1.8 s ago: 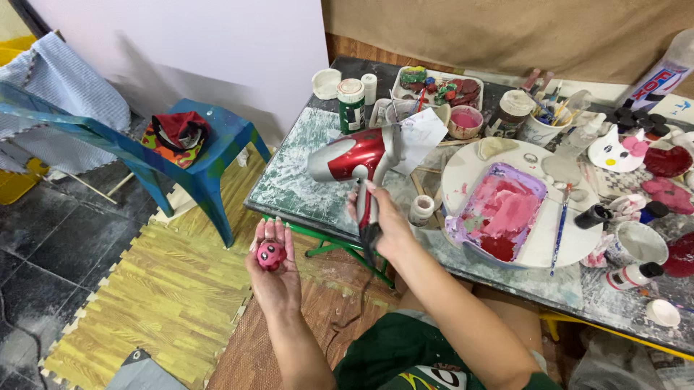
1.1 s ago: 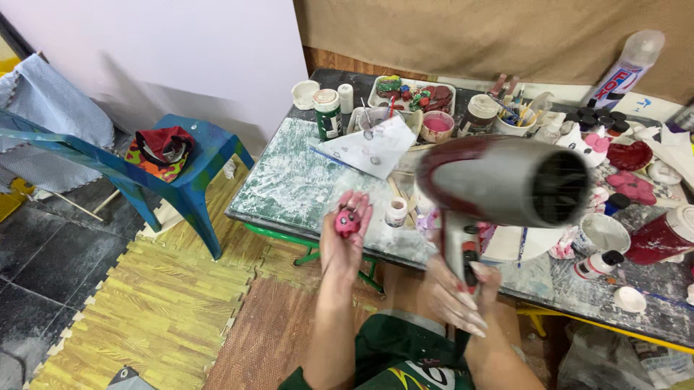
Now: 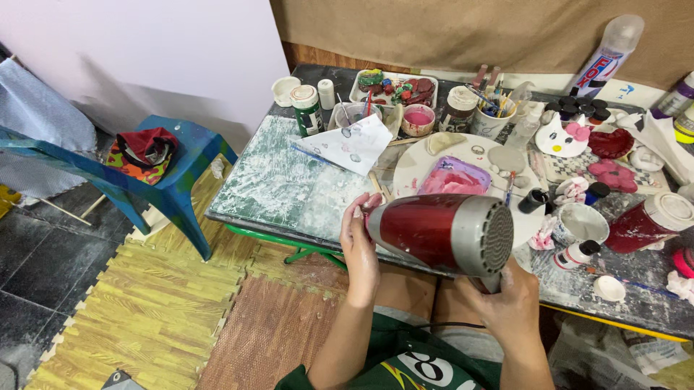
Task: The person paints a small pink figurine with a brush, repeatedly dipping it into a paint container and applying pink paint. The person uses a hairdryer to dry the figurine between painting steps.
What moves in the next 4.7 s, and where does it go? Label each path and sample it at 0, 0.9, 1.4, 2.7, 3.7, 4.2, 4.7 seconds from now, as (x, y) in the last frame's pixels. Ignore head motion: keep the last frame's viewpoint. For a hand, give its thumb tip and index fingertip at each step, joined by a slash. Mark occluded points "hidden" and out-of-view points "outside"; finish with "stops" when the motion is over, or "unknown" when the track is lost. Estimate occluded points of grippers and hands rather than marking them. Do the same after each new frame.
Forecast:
small pink figurine: (369, 224) (369, 226) hidden (367, 228) (365, 229) (348, 231) (332, 233)
red and silver hairdryer: (439, 233) (455, 231) (426, 236) (577, 234) (450, 224) (427, 226) (463, 175)
left hand: (354, 212)/(366, 195) (357, 216)/(367, 197) (346, 216)/(356, 198) (350, 213)/(363, 195) (351, 217)/(361, 199) (342, 219)/(352, 200) (314, 221)/(326, 201)
right hand: (461, 275)/(477, 251) (468, 272)/(486, 254) (447, 274)/(468, 251) (533, 289)/(502, 279) (462, 268)/(483, 251) (452, 266)/(479, 242) (445, 238)/(475, 212)

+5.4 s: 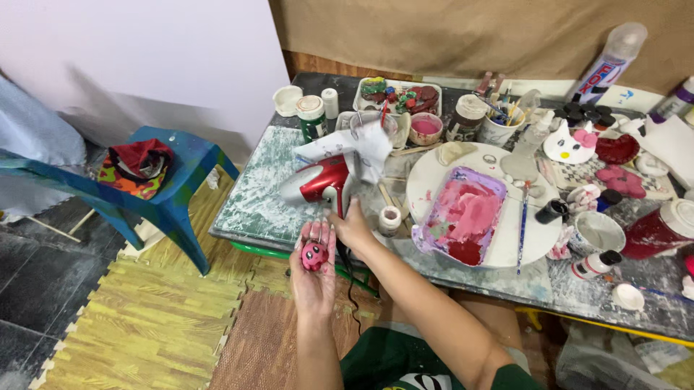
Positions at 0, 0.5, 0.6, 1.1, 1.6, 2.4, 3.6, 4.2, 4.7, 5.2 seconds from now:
small pink figurine: (313, 256) (332, 255) (341, 254) (386, 246) (392, 253) (402, 191) (359, 183) (373, 172) stops
blue-handled paintbrush: (523, 225) (523, 225) (523, 225) (523, 225) (577, 247) (468, 112) (401, 124) (406, 105) (414, 112) (413, 104)
clear plastic cup of pinkish water: (370, 121) (370, 121) (370, 121) (370, 121) (370, 121) (370, 121) (393, 139) stops
left hand: (297, 244)/(310, 224) (319, 243)/(332, 225) (327, 242)/(341, 224) (373, 231)/(388, 217) (381, 235)/(396, 222) (392, 174)/(397, 156) (347, 169)/(355, 157) (361, 158)/(365, 148) stops
right hand: (329, 211)/(341, 198) (366, 248)/(361, 220) (402, 269)/(390, 250) (503, 265)/(532, 260) (594, 273)/(597, 266) (484, 109)/(484, 108) (405, 128)/(407, 124) (407, 100)/(410, 97) (407, 110)/(415, 110) (409, 95)/(419, 93)

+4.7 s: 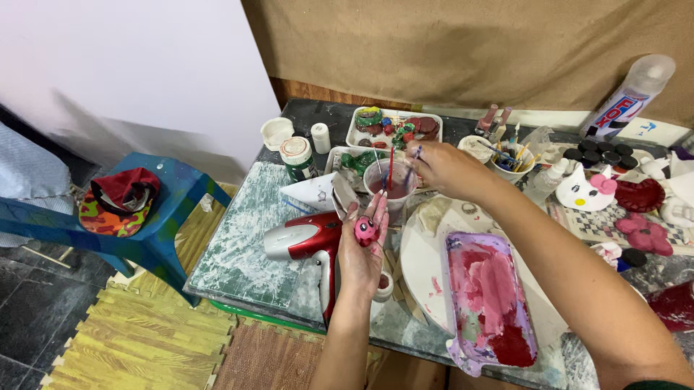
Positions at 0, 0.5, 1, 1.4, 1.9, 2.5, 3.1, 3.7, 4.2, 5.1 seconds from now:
small pink figurine: (365, 231) (365, 231) (365, 231) (363, 231) (386, 253) (470, 332) (450, 332) (433, 324) (439, 333) (449, 337)
blue-handled paintbrush: (412, 165) (410, 160) (410, 164) (422, 153) (649, 229) (600, 378) outside outside (572, 383) (624, 364)
left hand: (349, 214)/(359, 199) (348, 214)/(356, 200) (348, 215)/(357, 199) (347, 216)/(354, 200) (374, 239)/(387, 212) (457, 308)/(485, 280) (444, 310)/(468, 281) (423, 307)/(445, 280) (429, 311)/(448, 283) (438, 316)/(457, 288)
right hand: (404, 162)/(413, 161) (406, 150)/(417, 146) (401, 168)/(409, 163) (412, 154)/(424, 149) outside/(683, 238) (596, 360)/(605, 369) (643, 388)/outside outside (563, 375)/(568, 370) (639, 356)/(631, 366)

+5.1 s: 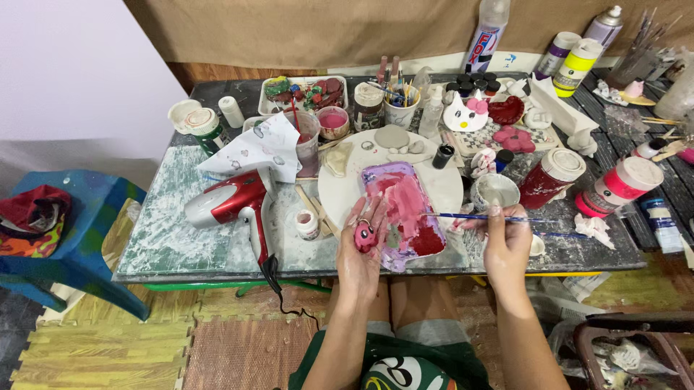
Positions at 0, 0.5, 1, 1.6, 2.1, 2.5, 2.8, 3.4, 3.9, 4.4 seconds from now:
small pink figurine: (364, 237) (367, 235) (370, 233) (371, 234) (371, 235) (375, 229) (369, 230) (373, 231) (376, 235) (390, 250)
blue-handled paintbrush: (488, 218) (463, 227) (444, 221) (467, 221) (489, 209) (483, 226) (472, 201) (467, 226) (515, 258) (498, 311)
purple paint tray with pink paint: (402, 210) (402, 210) (402, 210) (402, 210) (414, 232) (411, 222) stops
crumpled paint-stained tissue: (464, 220) (464, 220) (464, 220) (464, 220) (464, 220) (486, 245) (487, 250) (488, 261) (490, 271) (474, 299)
left hand: (351, 221)/(364, 198) (352, 220)/(367, 196) (356, 219)/(370, 196) (356, 219)/(371, 196) (356, 220)/(372, 197) (362, 215)/(374, 193) (356, 216)/(368, 191) (362, 215)/(370, 195) (364, 218)/(385, 192) (375, 222)/(400, 198)
right hand: (494, 207)/(492, 217) (455, 220)/(460, 224) (441, 215)/(444, 219) (456, 208)/(463, 221) (500, 197)/(491, 211) (519, 222)/(505, 231) (494, 204)/(477, 205) (460, 220)/(458, 216) (515, 253)/(510, 252) (476, 295)/(487, 294)

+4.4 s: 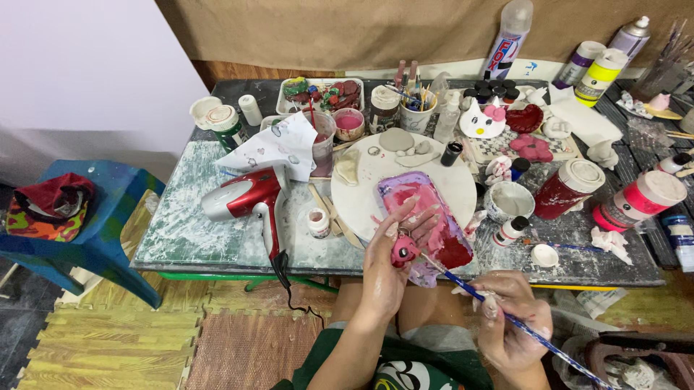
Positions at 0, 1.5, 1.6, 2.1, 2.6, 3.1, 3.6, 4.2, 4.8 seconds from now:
blue-handled paintbrush: (510, 319) (508, 323) (510, 323) (503, 321) (507, 322) (508, 324) (505, 323) (505, 325) (489, 316)
crumpled paint-stained tissue: (487, 304) (484, 308) (489, 309) (480, 305) (485, 307) (483, 308) (479, 306) (482, 307) (464, 298)
right hand: (488, 302)/(499, 301) (481, 299)/(483, 304) (485, 300)/(484, 305) (481, 300)/(480, 302) (481, 301)/(496, 298) (481, 301)/(490, 305) (477, 296)/(480, 294) (477, 299)/(484, 304) (468, 295)/(477, 292)

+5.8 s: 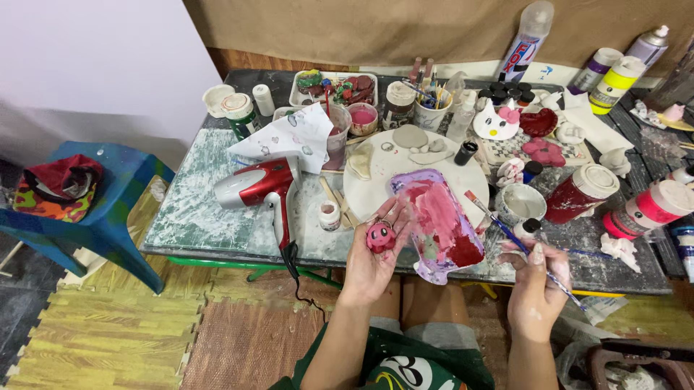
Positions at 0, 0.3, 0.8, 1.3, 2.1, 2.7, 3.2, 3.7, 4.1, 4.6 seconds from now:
small pink figurine: (380, 236) (382, 238) (389, 243) (387, 243) (366, 238) (365, 239) (364, 237) (330, 242) (223, 264) (209, 269)
blue-handled paintbrush: (523, 249) (537, 278) (476, 323) (489, 321) (485, 194) (478, 200) (469, 201) (463, 198) stops
crumpled paint-stained tissue: (499, 279) (508, 273) (459, 306) hidden hidden hidden hidden hidden hidden hidden
left hand: (371, 219)/(393, 201) (370, 219)/(394, 200) (375, 226)/(398, 202) (375, 229)/(394, 205) (354, 222)/(371, 202) (355, 224)/(372, 204) (353, 221)/(370, 203) (315, 228)/(333, 205) (204, 258)/(212, 230) (186, 266)/(196, 236)
right hand: (536, 254)/(533, 246) (533, 267)/(531, 273) (456, 306)/(467, 305) (470, 302)/(482, 303) (497, 203)/(494, 196) (491, 213)/(495, 214) (484, 223)/(486, 217) (424, 269)/(437, 249) (269, 257)/(286, 212) (273, 224)/(286, 196)

